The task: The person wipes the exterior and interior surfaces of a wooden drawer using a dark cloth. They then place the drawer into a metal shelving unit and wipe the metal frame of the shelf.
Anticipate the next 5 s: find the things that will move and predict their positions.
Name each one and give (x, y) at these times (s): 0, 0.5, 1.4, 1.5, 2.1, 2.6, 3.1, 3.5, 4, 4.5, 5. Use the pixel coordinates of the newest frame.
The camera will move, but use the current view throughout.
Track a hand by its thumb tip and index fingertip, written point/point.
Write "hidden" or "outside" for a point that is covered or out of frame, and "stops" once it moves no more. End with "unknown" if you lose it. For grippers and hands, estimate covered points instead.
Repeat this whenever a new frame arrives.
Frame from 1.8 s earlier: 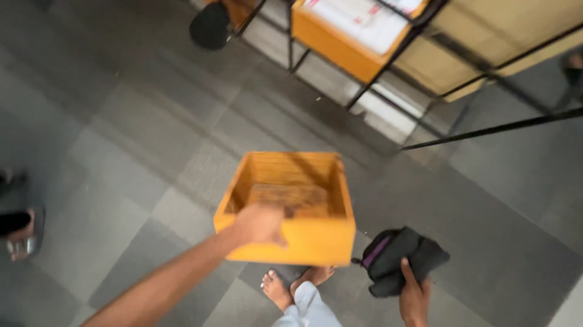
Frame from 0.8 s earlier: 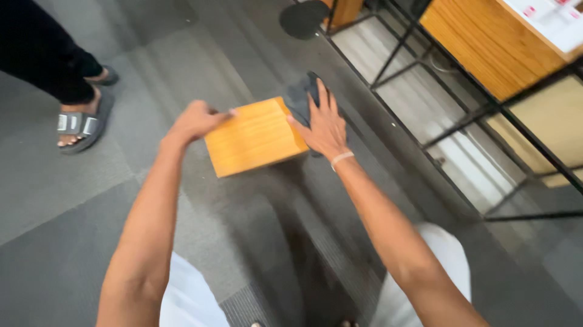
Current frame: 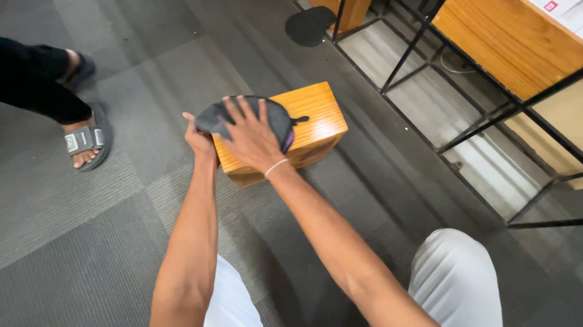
wooden drawer: (284, 134) (276, 127) (280, 140) (275, 140) (262, 134) (269, 131) (282, 112) (276, 120) (254, 113) (252, 119) (257, 131)
dark cloth with purple lining: (248, 122) (247, 159) (311, 102) (306, 99) (319, 92) (359, 85) (268, 99) (269, 110) (303, 71) (304, 76) (323, 101)
left hand: (185, 116)/(208, 121) (211, 117)/(220, 121) (234, 116)/(235, 110) (232, 106)/(233, 103) (322, 81)/(303, 87) (321, 73)/(297, 78) (225, 90)/(228, 100) (219, 96)/(223, 109) (218, 83)/(217, 93) (299, 90)/(277, 84) (317, 87)/(280, 97)
right hand: (222, 138)/(232, 125) (257, 189)/(242, 177) (300, 113)/(298, 88) (300, 110)/(300, 88) (322, 77)/(327, 86) (371, 66)/(362, 79) (250, 112)/(264, 86) (250, 126)/(248, 103) (296, 89)/(300, 70) (303, 93)/(304, 67) (328, 86)/(319, 86)

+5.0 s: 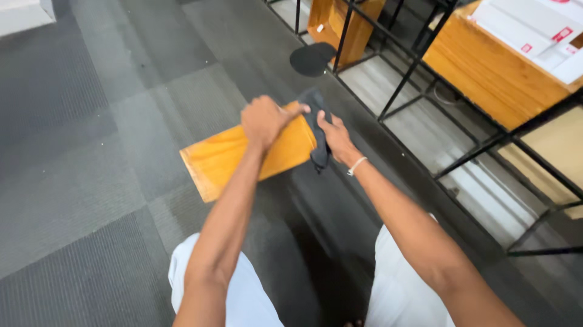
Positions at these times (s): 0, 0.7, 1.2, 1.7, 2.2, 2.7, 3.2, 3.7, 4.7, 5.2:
wooden drawer: (248, 153) (263, 124) (218, 108) (216, 109) (218, 109) (245, 105) (224, 112) (197, 109) (208, 113) (225, 116)
dark cloth with purple lining: (316, 127) (238, 127) (231, 86) (281, 76) (279, 68) (242, 97) (278, 84) (260, 90) (279, 70) (227, 89)
left hand: (308, 112)/(272, 121) (199, 77)/(210, 103) (164, 82)/(159, 88) (249, 72)/(237, 71) (255, 51)/(243, 56) (209, 50)/(213, 63) (198, 85)/(181, 92) (170, 75)/(169, 84) (223, 47)/(214, 54) (174, 68)/(177, 83)
right hand: (320, 113)/(313, 113) (213, 126)/(214, 103) (210, 81)/(205, 61) (274, 65)/(271, 63) (271, 48)/(265, 54) (225, 84)/(224, 58) (272, 71)/(273, 47) (256, 74)/(259, 61) (275, 52)/(273, 52) (207, 98)/(204, 73)

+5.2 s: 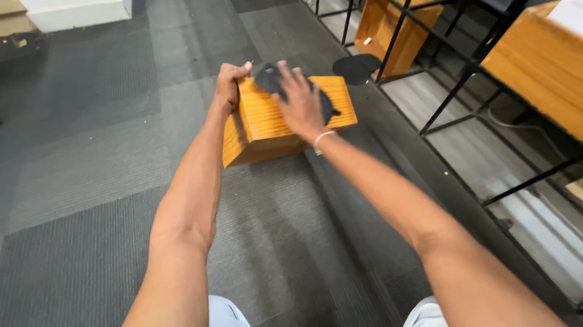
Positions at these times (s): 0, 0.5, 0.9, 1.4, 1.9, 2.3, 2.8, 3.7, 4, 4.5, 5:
wooden drawer: (282, 118) (268, 117) (258, 120) (257, 126) (272, 122) (261, 126) (269, 118) (252, 118) (247, 123) (252, 116) (244, 121)
dark cloth with purple lining: (291, 91) (328, 94) (320, 108) (328, 114) (286, 90) (306, 93) (364, 92) (265, 149) (278, 100) (278, 171) (282, 84)
left hand: (247, 69)/(246, 82) (222, 83)/(216, 84) (211, 85)/(205, 92) (313, 94)/(297, 93) (265, 66)/(252, 85) (237, 71)/(226, 94) (263, 61)/(251, 87) (208, 41)/(214, 74) (221, 36)/(216, 73) (214, 38)/(217, 81) (216, 45)/(217, 82)
right hand: (272, 96)/(274, 74) (324, 90)/(329, 73) (313, 94)/(317, 87) (322, 101)/(318, 102) (273, 76)/(283, 55) (299, 84)/(306, 69) (375, 74)/(369, 75) (259, 140)/(267, 122) (283, 87)/(285, 72) (281, 158)/(275, 157) (290, 70)/(289, 62)

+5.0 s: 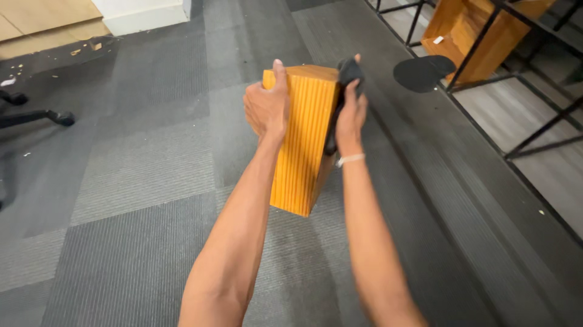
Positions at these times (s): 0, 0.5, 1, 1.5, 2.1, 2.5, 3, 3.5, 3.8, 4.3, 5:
wooden drawer: (302, 138) (311, 133) (350, 138) (349, 192) (325, 193) (326, 189) (322, 189) (322, 191) (322, 196) (316, 198) (317, 203)
dark cloth with purple lining: (344, 98) (331, 185) (387, 195) (469, 198) (397, 135) (338, 134) (387, 213) (280, 260) (328, 174) (292, 155) (288, 236)
left hand: (281, 61)/(278, 97) (274, 63)/(275, 95) (374, 93)/(350, 104) (321, 251)/(316, 220) (288, 193)/(277, 177) (278, 180)/(267, 166) (279, 177)/(268, 162) (274, 184)/(262, 170) (282, 173)/(261, 173) (241, 159)/(261, 168) (254, 160)/(265, 178)
right hand: (355, 84)/(353, 74) (338, 169)/(327, 170) (426, 168)/(399, 168) (516, 179)/(486, 173) (390, 130)/(400, 128) (352, 142)/(343, 122) (381, 222)/(378, 204) (277, 261)/(278, 252) (319, 159)/(322, 156) (277, 163)/(274, 155) (287, 224)/(284, 224)

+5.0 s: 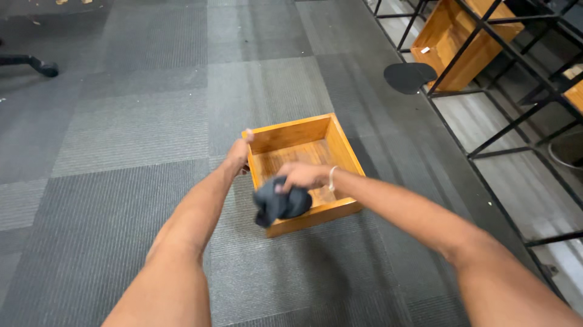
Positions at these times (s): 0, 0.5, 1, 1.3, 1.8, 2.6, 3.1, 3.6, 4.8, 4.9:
wooden drawer: (305, 174) (304, 163) (313, 165) (313, 165) (314, 171) (313, 169) (316, 170) (315, 167) (317, 178) (318, 177)
dark cloth with purple lining: (281, 202) (308, 123) (271, 163) (290, 199) (333, 149) (287, 197) (294, 192) (292, 154) (336, 196) (335, 198)
left hand: (247, 127)/(254, 148) (264, 133)/(241, 136) (256, 136)/(250, 147) (265, 143)/(257, 137) (264, 148)/(257, 137) (264, 143)/(258, 133) (271, 146)/(262, 131) (263, 149)/(262, 129) (274, 156)/(264, 144) (274, 156)/(265, 143)
right hand: (280, 191)/(277, 191) (313, 106)/(312, 111) (269, 160)/(272, 164) (302, 196)/(296, 196) (331, 160)/(332, 158) (283, 192)/(287, 192) (291, 219)/(276, 212) (281, 173)/(273, 159) (327, 203)/(336, 184) (321, 206)/(329, 197)

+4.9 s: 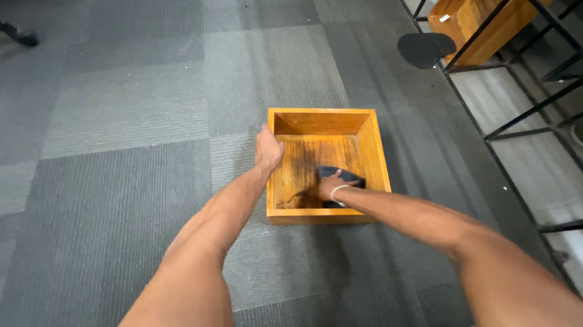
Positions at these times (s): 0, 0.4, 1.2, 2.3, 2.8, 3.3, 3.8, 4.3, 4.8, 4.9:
wooden drawer: (326, 165) (327, 158) (350, 171) (367, 118) hidden hidden hidden hidden hidden hidden
dark cloth with purple lining: (341, 184) (287, 183) (478, 78) (555, 252) hidden hidden hidden hidden hidden hidden
left hand: (280, 141)/(270, 127) (279, 137)/(269, 124) (387, 215)/(369, 195) (375, 189)/(384, 179) unknown
right hand: (327, 193)/(334, 183) (281, 175)/(281, 172) (520, 54)/(487, 55) (560, 247)/(577, 236) unknown

